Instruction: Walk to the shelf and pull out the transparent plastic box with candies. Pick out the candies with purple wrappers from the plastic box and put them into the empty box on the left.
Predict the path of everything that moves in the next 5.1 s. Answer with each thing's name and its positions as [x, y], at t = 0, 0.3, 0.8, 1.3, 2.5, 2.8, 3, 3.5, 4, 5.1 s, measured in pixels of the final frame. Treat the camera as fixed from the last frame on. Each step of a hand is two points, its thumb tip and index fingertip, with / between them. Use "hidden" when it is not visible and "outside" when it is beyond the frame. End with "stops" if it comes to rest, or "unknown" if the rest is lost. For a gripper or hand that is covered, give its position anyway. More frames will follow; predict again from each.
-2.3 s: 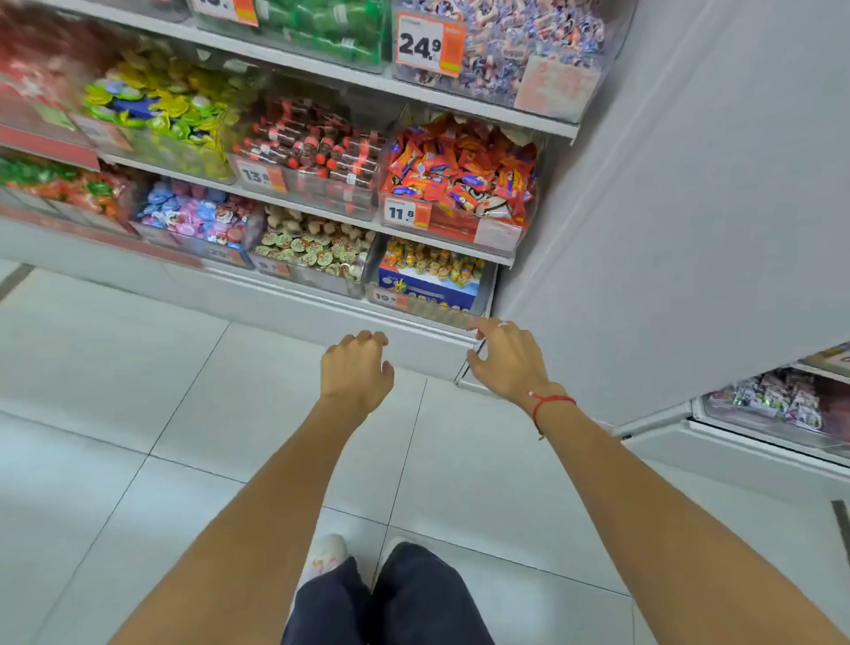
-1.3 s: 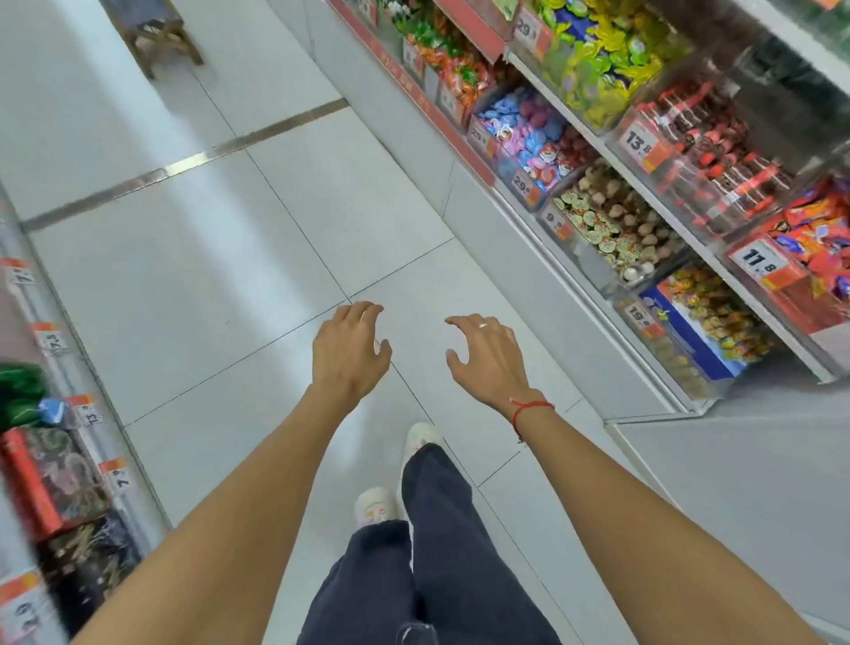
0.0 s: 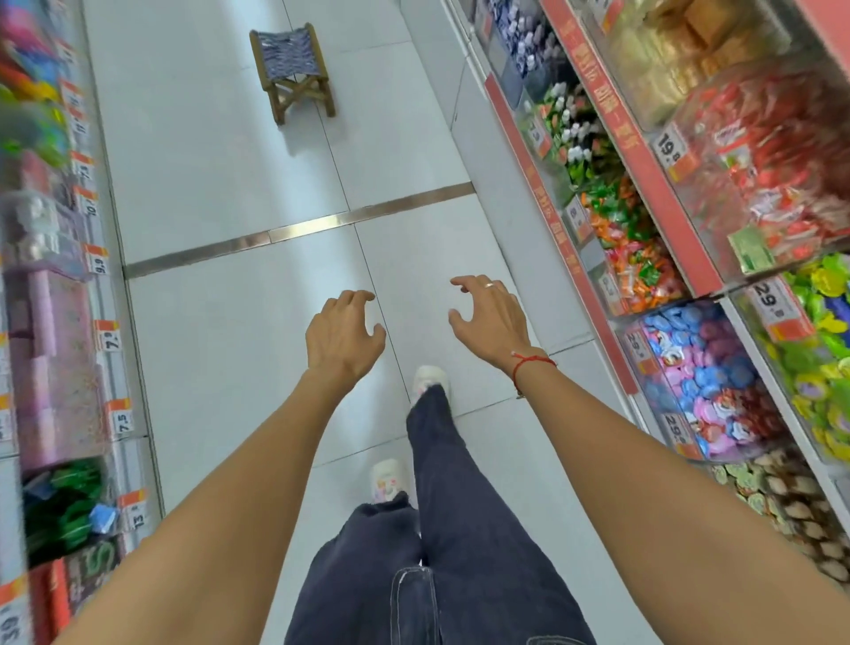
left hand: [374, 320]/[367, 290] [377, 190]/[364, 168] [352, 8]/outside outside outside outside outside outside outside outside
right hand: [455, 307]/[456, 277] [450, 175]/[450, 153] [419, 12]/[420, 1] outside outside outside outside outside outside outside

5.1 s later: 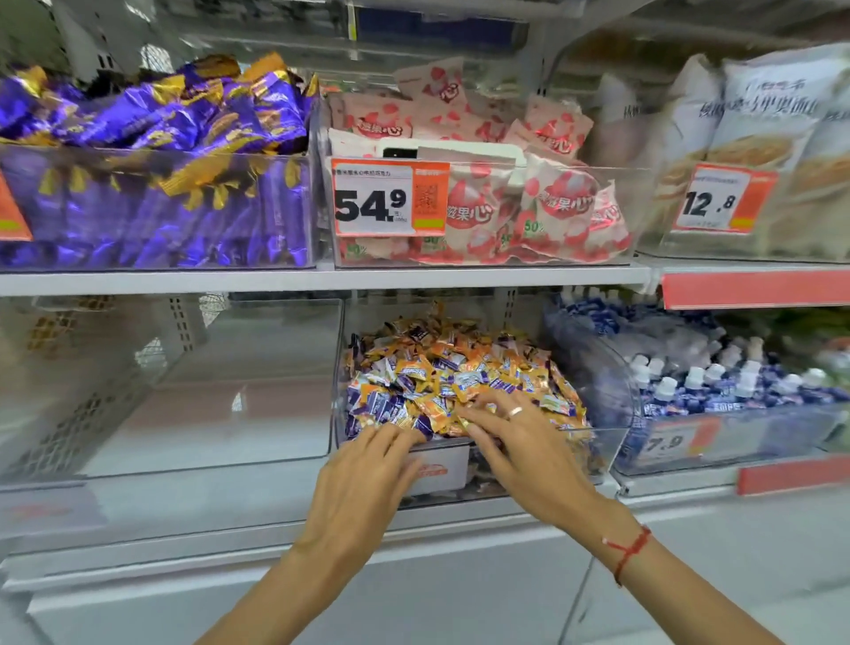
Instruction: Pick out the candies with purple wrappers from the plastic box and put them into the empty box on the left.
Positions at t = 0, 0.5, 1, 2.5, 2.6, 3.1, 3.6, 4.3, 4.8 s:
clear plastic box of orange and purple candies: [465, 402] [465, 402] [466, 408] [478, 433] stops
left hand: [423, 481]/[421, 452] [427, 478]/[414, 452] [425, 450]/[413, 435] [467, 407]/[453, 364] [465, 409]/[448, 370] [433, 399]/[445, 378] [459, 410]/[463, 389] [444, 443]/[435, 431] [486, 379]/[478, 356]
right hand: [467, 423]/[456, 407] [521, 460]/[528, 435] [500, 446]/[517, 441] [511, 393]/[502, 357] [513, 394]/[504, 358] [472, 382]/[471, 367] [554, 424]/[538, 404] [524, 450]/[531, 437] [485, 368]/[481, 362]

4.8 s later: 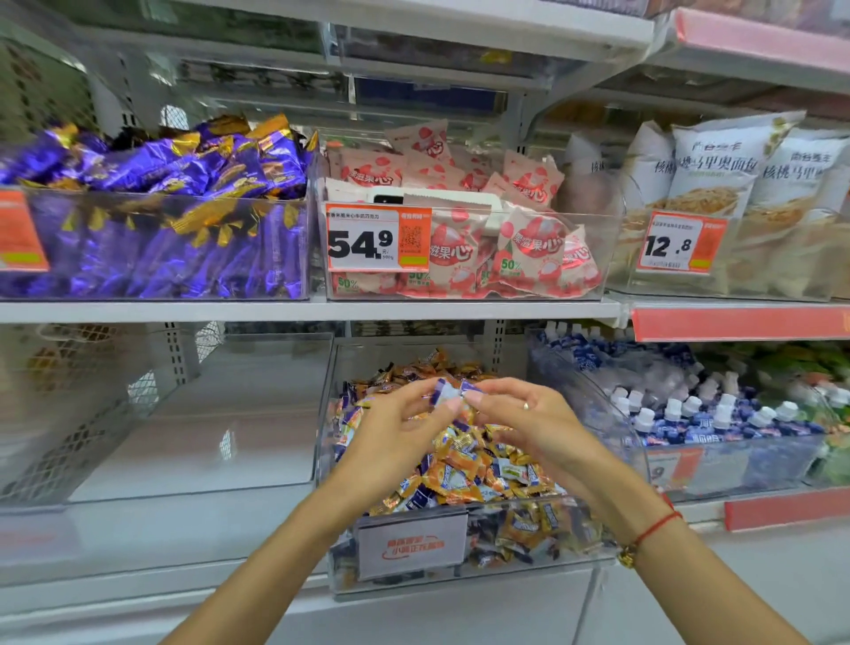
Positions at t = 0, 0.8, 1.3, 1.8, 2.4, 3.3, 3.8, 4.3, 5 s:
small purple-wrapped candy: [446, 394] [298, 405] [303, 411] [294, 405] [252, 512] stops
small purple-wrapped candy: hidden hidden [395, 387] [390, 371] [199, 474] stops
small purple-wrapped candy: hidden hidden hidden hidden hidden hidden [376, 398] [285, 362] hidden
small purple-wrapped candy: hidden hidden hidden hidden hidden hidden [442, 428] [415, 376] hidden
left hand: [464, 403]/[460, 383] [308, 415]/[308, 393] [311, 421]/[310, 405] [302, 416]/[301, 398] [229, 430]/[239, 408] [444, 445]/[441, 436] [384, 403]/[393, 369] [289, 370]/[292, 358] [308, 392]/[327, 375]
right hand: [464, 394]/[463, 389] [358, 441]/[343, 408] [408, 398]/[397, 367] [407, 380]/[403, 360] [294, 410]/[282, 401] [505, 460]/[507, 445] [442, 430]/[425, 421] [405, 384]/[415, 367] [402, 403]/[395, 399]

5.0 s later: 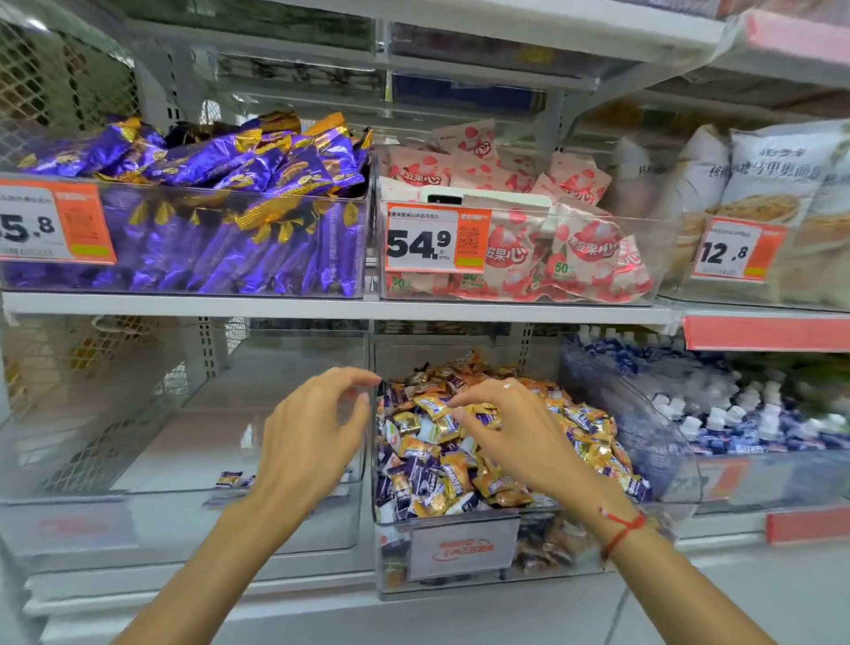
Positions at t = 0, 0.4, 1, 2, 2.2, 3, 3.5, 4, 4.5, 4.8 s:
small purple-wrapped candy: hidden hidden [543, 392] [550, 425] [543, 433] hidden hidden hidden hidden hidden
left hand: [363, 391]/[382, 375] [493, 437]/[501, 405] [519, 399]/[513, 371] [497, 405]/[495, 396] [499, 409]/[500, 402] [293, 414]/[301, 395] [377, 441]/[385, 395] [394, 429]/[400, 411] [484, 427]/[493, 401] [476, 429]/[481, 415]
right hand: [453, 405]/[444, 400] [546, 445]/[518, 407] [538, 404]/[535, 411] [546, 428]/[543, 419] [535, 436]/[533, 419] [361, 405]/[347, 383] [395, 498]/[380, 444] [485, 403]/[475, 400] [541, 447]/[519, 415] [525, 445]/[499, 423]

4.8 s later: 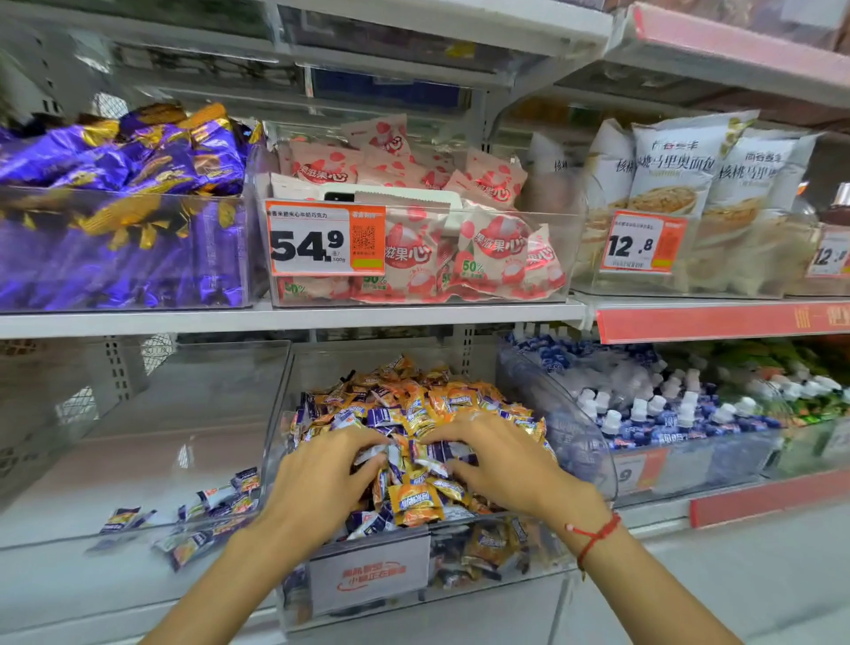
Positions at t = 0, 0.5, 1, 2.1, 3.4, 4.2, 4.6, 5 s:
small purple-wrapped candy: hidden [525, 400] [510, 395] [251, 395] hidden hidden hidden hidden
small purple-wrapped candy: hidden hidden [472, 453] [168, 467] hidden hidden hidden hidden
small purple-wrapped candy: hidden hidden hidden hidden hidden hidden [353, 416] [225, 387]
left hand: [389, 440]/[397, 425] [514, 456]/[525, 441] [500, 468]/[499, 455] [208, 451]/[196, 477] [394, 455]/[398, 408] [391, 427]/[384, 407] [364, 422]/[357, 392] [242, 392]/[238, 376]
right hand: [444, 453]/[417, 431] [528, 410]/[523, 391] [517, 409]/[510, 391] [279, 388]/[271, 385] [465, 439]/[457, 408] [450, 406]/[454, 407] [410, 434]/[408, 446] [315, 393]/[319, 389]

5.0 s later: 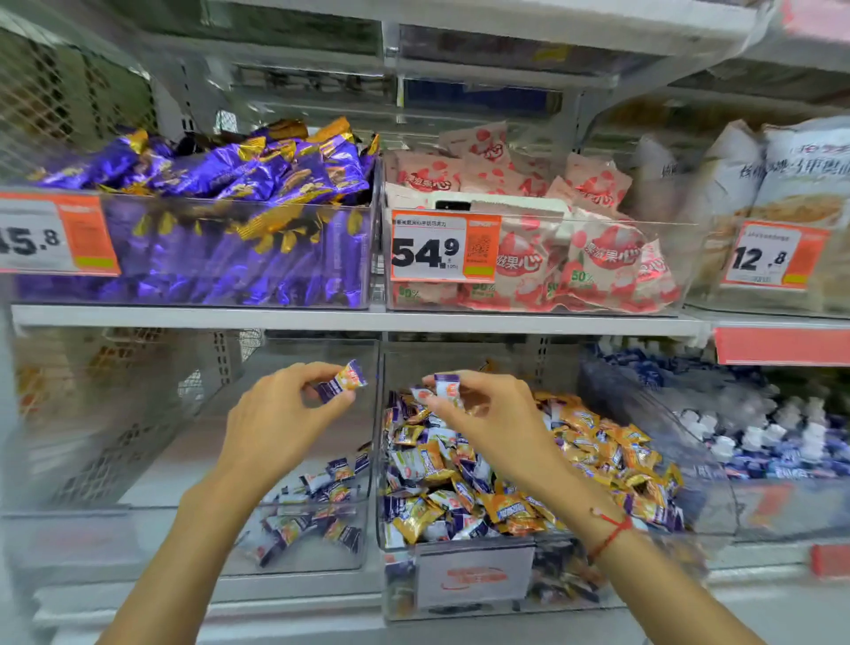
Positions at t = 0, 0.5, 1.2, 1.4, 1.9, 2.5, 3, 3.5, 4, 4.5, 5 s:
small purple-wrapped candy: hidden hidden [463, 435] [465, 433] [456, 435] [452, 426] [467, 428] [472, 429] [395, 409] [377, 413] [267, 416]
small purple-wrapped candy: hidden hidden hidden hidden hidden hidden hidden hidden [523, 393] [501, 412] [330, 408]
left hand: [355, 388]/[350, 373] [370, 387]/[381, 368] [482, 444]/[470, 418] [489, 438]/[475, 419] [484, 440]/[480, 423] [476, 426]/[471, 406] [479, 437]/[472, 403] [506, 440]/[492, 407] [425, 419]/[412, 398] [404, 409]/[397, 408] [281, 406]/[271, 410]
right hand: [426, 394]/[426, 390] [441, 411]/[427, 395] [524, 435]/[510, 431] [561, 431]/[547, 429] [559, 443]/[540, 426] [512, 432]/[513, 413] [554, 392]/[531, 383] [586, 456]/[566, 416] [514, 391]/[506, 374] [493, 423]/[488, 399] [331, 414]/[308, 387]

